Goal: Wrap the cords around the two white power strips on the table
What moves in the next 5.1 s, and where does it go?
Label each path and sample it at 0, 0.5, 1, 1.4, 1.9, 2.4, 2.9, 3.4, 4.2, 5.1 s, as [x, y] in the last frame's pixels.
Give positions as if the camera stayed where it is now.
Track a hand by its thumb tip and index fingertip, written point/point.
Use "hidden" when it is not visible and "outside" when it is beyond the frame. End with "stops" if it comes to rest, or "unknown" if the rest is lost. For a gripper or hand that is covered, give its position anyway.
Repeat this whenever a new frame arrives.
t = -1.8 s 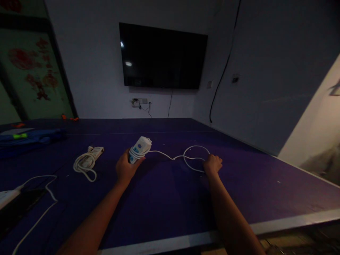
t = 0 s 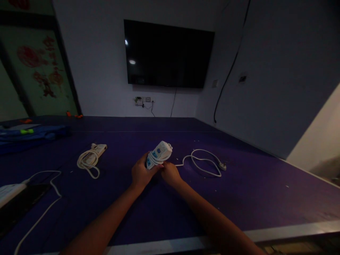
white and blue power strip with cord: [157, 156] [144, 151] [153, 156] [155, 162] [156, 165] [150, 157] [140, 153] [160, 166] [170, 183] [172, 180]
left hand: [160, 165]/[150, 152] [149, 155]/[139, 154] [155, 162]/[143, 151] [161, 177]/[149, 152] [161, 175]/[152, 157] [155, 166]/[143, 156] [144, 159]/[132, 157] [162, 177]/[153, 162] [169, 200]/[164, 177] [171, 197]/[167, 159]
right hand: [161, 168]/[158, 167] [155, 170]/[155, 170] [157, 171]/[160, 170] [158, 173]/[162, 172] [157, 174]/[161, 169] [160, 168]/[156, 163] [161, 167]/[159, 161] [173, 157]/[173, 154] [168, 161]/[170, 159] [167, 161]/[167, 162]

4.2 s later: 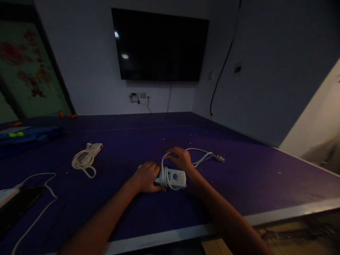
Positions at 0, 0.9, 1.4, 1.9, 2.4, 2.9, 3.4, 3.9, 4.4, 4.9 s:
white and blue power strip with cord: [167, 177] [168, 174] [167, 168] [158, 156] [143, 147] [144, 149] [149, 154] [156, 160] [158, 169] [158, 171]
left hand: [167, 193]/[161, 172] [168, 191]/[163, 154] [169, 185]/[162, 151] [162, 168]/[153, 152] [147, 153]/[138, 151] [148, 154]/[138, 154] [146, 155]/[142, 159] [162, 175]/[151, 154] [160, 180]/[156, 163] [159, 180]/[156, 165]
right hand: [165, 156]/[166, 154] [163, 156]/[164, 157] [165, 154]/[165, 156] [161, 162]/[158, 159] [158, 160]/[155, 156] [155, 163]/[157, 163] [152, 166]/[154, 165] [159, 164]/[166, 161] [168, 164]/[174, 159] [166, 169]/[174, 165]

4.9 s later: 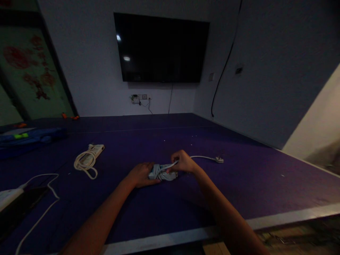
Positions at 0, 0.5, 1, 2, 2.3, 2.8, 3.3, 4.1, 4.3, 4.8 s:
white and blue power strip with cord: [159, 172] [159, 173] [165, 180] [168, 177] [170, 180] [169, 176] [158, 160] [155, 155] [156, 154] [157, 153]
left hand: [160, 182]/[157, 166] [161, 184]/[157, 171] [163, 193]/[160, 176] [169, 196]/[164, 158] [168, 198]/[164, 156] [168, 193]/[164, 159] [157, 169]/[153, 155] [151, 157]/[152, 157] [152, 156]/[155, 152] [154, 158]/[156, 153]
right hand: [166, 171]/[175, 167] [165, 167]/[173, 167] [162, 162]/[171, 163] [164, 160]/[173, 163] [162, 162]/[170, 165] [162, 163]/[165, 164] unknown

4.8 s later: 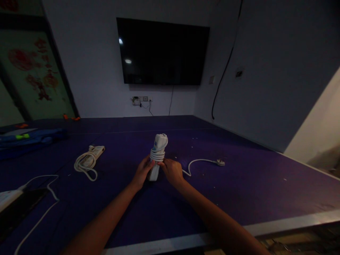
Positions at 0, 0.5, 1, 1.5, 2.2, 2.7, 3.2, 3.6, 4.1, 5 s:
white and blue power strip with cord: [157, 155] [156, 156] [145, 152] [143, 150] [147, 152] [152, 155] [149, 154] [139, 150] [151, 159] [173, 194]
left hand: [155, 161]/[156, 155] [155, 162]/[156, 162] [148, 156]/[145, 159] [145, 155]/[143, 158] [150, 159]/[142, 159] [156, 167]/[144, 160] [151, 162]/[141, 159] [142, 155]/[135, 158] [150, 166]/[141, 161] [168, 209]/[163, 189]
right hand: [158, 162]/[161, 165] [156, 164]/[161, 168] [156, 164]/[160, 163] [161, 161]/[164, 162] [160, 165]/[161, 165] [158, 168]/[160, 168] [152, 173]/[154, 172] [153, 186]/[153, 187] [172, 152]/[169, 153] [166, 161]/[164, 163]

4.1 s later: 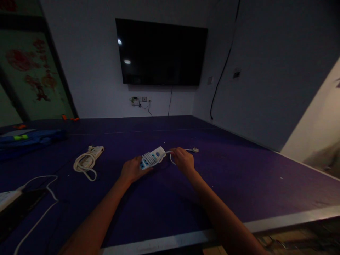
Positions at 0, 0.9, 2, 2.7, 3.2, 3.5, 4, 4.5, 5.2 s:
white and blue power strip with cord: [150, 159] [172, 193] [162, 161] [141, 151] [148, 154] [144, 153] [140, 152] [153, 159] [157, 166]
left hand: [149, 166]/[141, 161] [167, 208]/[162, 188] [164, 176]/[151, 156] [145, 156]/[134, 155] [146, 158]/[142, 156] [144, 155]/[139, 158] [138, 152]/[136, 157] [155, 169]/[146, 155] [161, 177]/[152, 163]
right hand: [171, 152]/[168, 152] [165, 161]/[163, 163] [164, 163]/[162, 162] [159, 166]/[157, 164] [160, 166]/[158, 163] [156, 169]/[154, 165] [152, 172]/[151, 168] [159, 166]/[163, 162] [156, 173]/[162, 169]

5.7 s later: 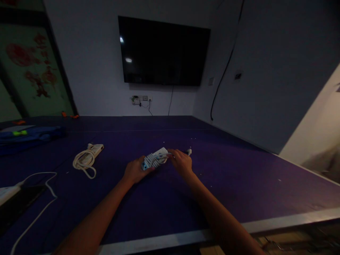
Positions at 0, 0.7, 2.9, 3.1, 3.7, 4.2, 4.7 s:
white and blue power strip with cord: [153, 159] [169, 187] [159, 162] [150, 153] [139, 148] [143, 149] [154, 158]
left hand: [154, 168]/[146, 158] [164, 201]/[166, 174] [159, 174]/[152, 160] [151, 162]/[143, 156] [140, 152]/[138, 156] [146, 155]/[140, 154] [157, 176]/[147, 153]
right hand: [168, 155]/[167, 153] [164, 160]/[164, 162] [160, 162]/[159, 161] [161, 163]/[161, 164] [154, 167]/[155, 167] [152, 168]/[154, 167] [154, 169]/[159, 167]

